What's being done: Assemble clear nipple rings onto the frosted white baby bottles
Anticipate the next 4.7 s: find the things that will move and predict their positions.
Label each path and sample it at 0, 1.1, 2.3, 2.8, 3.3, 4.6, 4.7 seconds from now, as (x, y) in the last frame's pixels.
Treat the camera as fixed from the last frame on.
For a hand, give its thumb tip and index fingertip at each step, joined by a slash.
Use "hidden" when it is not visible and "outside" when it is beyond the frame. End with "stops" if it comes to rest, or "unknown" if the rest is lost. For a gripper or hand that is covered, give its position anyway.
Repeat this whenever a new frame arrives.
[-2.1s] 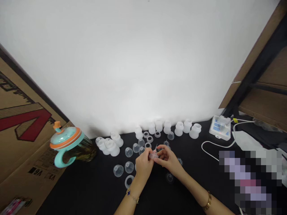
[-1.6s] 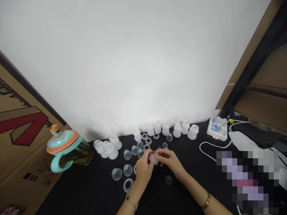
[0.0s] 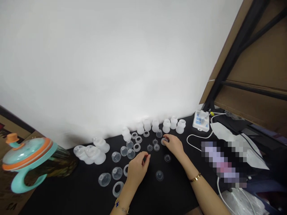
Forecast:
frosted white baby bottle: (181, 126) (181, 126) (162, 139) (150, 148) (146, 152) stops
left hand: (148, 155)/(148, 157) (151, 159)/(151, 162) (145, 153)/(143, 148) (152, 158)/(144, 146) (148, 156)/(143, 145) (151, 156)/(150, 144) (149, 153)/(148, 144)
right hand: (165, 140)/(163, 137) (178, 126)/(187, 121) (164, 137)/(161, 131) (151, 148)/(150, 141) (146, 154)/(149, 145) (147, 154)/(147, 147) (146, 156)/(147, 148)

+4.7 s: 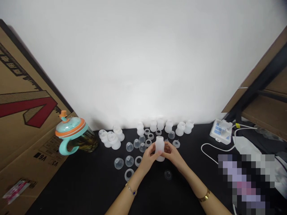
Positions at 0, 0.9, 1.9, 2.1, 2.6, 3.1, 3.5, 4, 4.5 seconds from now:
clear nipple ring: (176, 143) (176, 143) (178, 143) (179, 143) (180, 143) (176, 142) (172, 144) (169, 144) (169, 144)
left hand: (162, 150)/(161, 142) (162, 151)/(160, 146) (163, 153)/(161, 148) (163, 153)/(161, 148) (165, 156)/(162, 149) (165, 156)/(161, 148) (164, 157)/(162, 149) stops
right hand: (159, 152)/(160, 145) (178, 141)/(179, 136) (177, 138)/(178, 141) (178, 137)/(180, 140) (178, 136)/(180, 140) (177, 136)/(176, 137) (174, 137)/(171, 138) (172, 138)/(170, 138) (172, 139)/(169, 139)

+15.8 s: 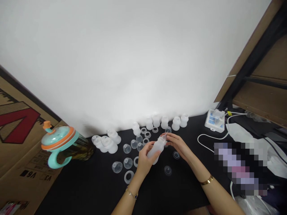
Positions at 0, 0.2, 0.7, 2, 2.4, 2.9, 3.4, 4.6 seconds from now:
right hand: (167, 136)/(162, 135) (166, 137)/(162, 136) (166, 137)/(165, 139) (167, 137)/(162, 136) (166, 139)/(163, 137) (165, 138)/(165, 140) (165, 138)/(166, 141) (165, 139)/(169, 144)

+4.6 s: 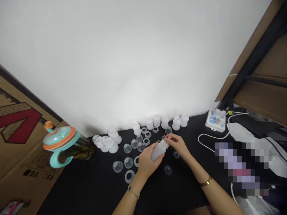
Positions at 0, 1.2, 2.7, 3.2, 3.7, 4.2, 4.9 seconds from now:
left hand: (161, 154)/(158, 143) (157, 147)/(160, 147) (161, 151)/(158, 145) (161, 152)/(158, 144) (161, 152)/(159, 145) (159, 150)/(158, 144) (157, 147)/(160, 146)
right hand: (165, 138)/(169, 144) (166, 138)/(163, 137) (166, 139)/(165, 137) (165, 139)/(163, 139) (165, 139)/(164, 139) (166, 136)/(162, 136) (165, 139)/(160, 137)

